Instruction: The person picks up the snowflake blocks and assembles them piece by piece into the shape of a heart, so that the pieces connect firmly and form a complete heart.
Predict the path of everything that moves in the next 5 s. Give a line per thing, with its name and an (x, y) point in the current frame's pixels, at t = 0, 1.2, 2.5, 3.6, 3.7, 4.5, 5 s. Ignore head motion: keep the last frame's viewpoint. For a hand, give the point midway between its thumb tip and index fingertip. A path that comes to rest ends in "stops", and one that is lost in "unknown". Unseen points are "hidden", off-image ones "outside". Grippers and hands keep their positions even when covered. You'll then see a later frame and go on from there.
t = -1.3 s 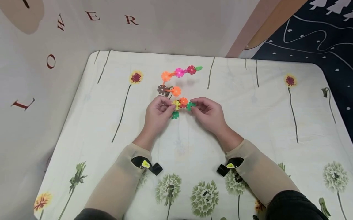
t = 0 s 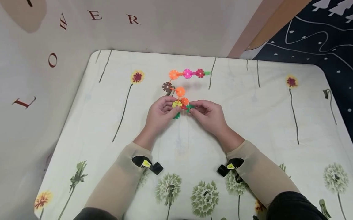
multicolored snowflake block chain: (179, 91) (172, 87) (173, 89) (177, 92) (177, 92) (178, 94) (179, 96)
green snowflake block: (189, 108) (179, 106) (181, 107) (184, 111) (184, 111) (183, 113) (183, 115)
green snowflake block: (177, 116) (177, 116) (191, 111) (193, 112) (193, 111) (189, 112) (188, 114)
left hand: (174, 104) (165, 102) (168, 103) (171, 106) (171, 106) (170, 108) (172, 110)
right hand: (185, 109) (181, 122) (184, 113) (187, 111) (187, 110) (185, 113) (184, 115)

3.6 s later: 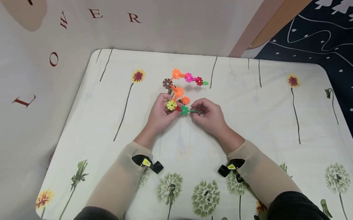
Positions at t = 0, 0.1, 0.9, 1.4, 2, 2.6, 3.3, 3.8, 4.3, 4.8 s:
green snowflake block: (194, 111) (194, 111) (190, 112) (189, 113) (189, 115) (189, 114) (189, 114) (189, 116) (188, 117) (191, 112)
right hand: (188, 110) (188, 109) (186, 112) (185, 115) (184, 117) (185, 116) (185, 116) (185, 117) (184, 119) (186, 111)

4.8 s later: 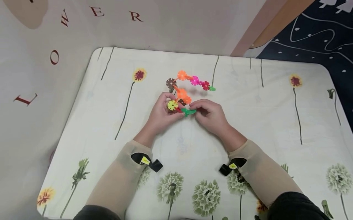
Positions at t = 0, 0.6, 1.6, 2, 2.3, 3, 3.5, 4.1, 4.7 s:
multicolored snowflake block chain: (181, 93) (179, 91) (177, 89) (177, 89) (178, 90) (177, 90) (177, 88) (180, 85) (171, 82)
green snowflake block: (186, 112) (184, 110) (183, 108) (183, 108) (183, 109) (183, 109) (183, 107) (178, 104) (173, 101)
green snowflake block: (192, 112) (190, 110) (188, 108) (189, 108) (189, 108) (188, 109) (188, 108) (184, 105) (179, 101)
orange snowflake block: (188, 100) (188, 100) (194, 104) (195, 104) (196, 105) (193, 106) (194, 105) (192, 105) (187, 100)
left hand: (175, 106) (173, 104) (172, 103) (172, 103) (173, 103) (172, 104) (173, 102) (175, 101) (171, 99)
right hand: (188, 110) (182, 113) (190, 103) (191, 103) (192, 104) (189, 106) (189, 105) (188, 104) (189, 107)

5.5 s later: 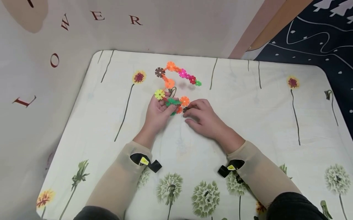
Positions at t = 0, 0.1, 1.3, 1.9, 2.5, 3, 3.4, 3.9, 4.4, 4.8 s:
brown snowflake block: (186, 109) (186, 110) (194, 102) (194, 104) (193, 105) (191, 98) (191, 99) (192, 100) stops
orange snowflake block: (179, 110) (179, 110) (179, 110) (179, 110) (179, 110) (179, 110) (179, 110) (185, 111) (191, 111) (201, 101)
green snowflake block: (173, 114) (173, 114) (173, 114) (173, 114) (173, 114) (173, 114) (173, 114) (182, 112) stops
right hand: (180, 119) (181, 118) (192, 102) (191, 105) (189, 107) (182, 112) (175, 121) (185, 114) (187, 111) (197, 100)

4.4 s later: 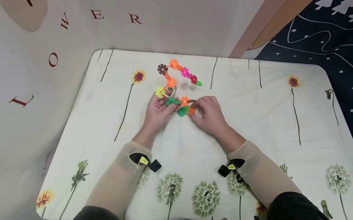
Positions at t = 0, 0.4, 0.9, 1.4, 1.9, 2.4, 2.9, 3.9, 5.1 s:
orange snowflake block: (191, 111) (201, 100) (201, 101) (199, 101) (199, 100) (198, 98) (198, 98) (197, 96) (195, 98)
light green snowflake block: (185, 109) (185, 109) (185, 109) (185, 109) (185, 109) (185, 109) (185, 109) (205, 97) (203, 98)
right hand: (187, 111) (198, 100) (196, 100) (195, 100) (195, 99) (200, 98) (186, 109) (199, 97) (198, 98)

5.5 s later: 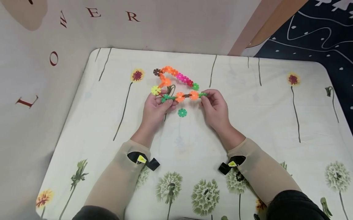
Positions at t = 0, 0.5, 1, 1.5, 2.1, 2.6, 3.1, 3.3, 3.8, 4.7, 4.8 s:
green snowflake block: (165, 98) (166, 98) (165, 100) (159, 96) (155, 93) (154, 95) (154, 96) (155, 96) (154, 95) stops
green snowflake block: (172, 98) (172, 99) (171, 100) (166, 97) (162, 96) (160, 98) (160, 99) (161, 100) (160, 99) stops
orange snowflake block: (180, 97) (180, 98) (179, 99) (173, 98) (168, 99) (166, 101) (167, 102) (168, 103) (167, 102) stops
brown snowflake block: (187, 96) (187, 97) (186, 99) (180, 99) (175, 101) (174, 104) (174, 105) (175, 105) (174, 104) stops
orange snowflake block: (194, 95) (194, 96) (193, 97) (188, 100) (182, 104) (181, 105) (181, 107) (181, 108) (181, 107) stops
light green snowflake block: (202, 95) (202, 95) (201, 96) (195, 100) (189, 106) (188, 107) stops
left hand: (165, 96) (165, 97) (165, 98) (162, 94) (168, 97) (171, 103) (169, 102) (170, 103) (169, 102) (168, 100) (168, 100)
right hand: (197, 95) (197, 96) (196, 97) (190, 102) (185, 107) (183, 109) (182, 110) stops

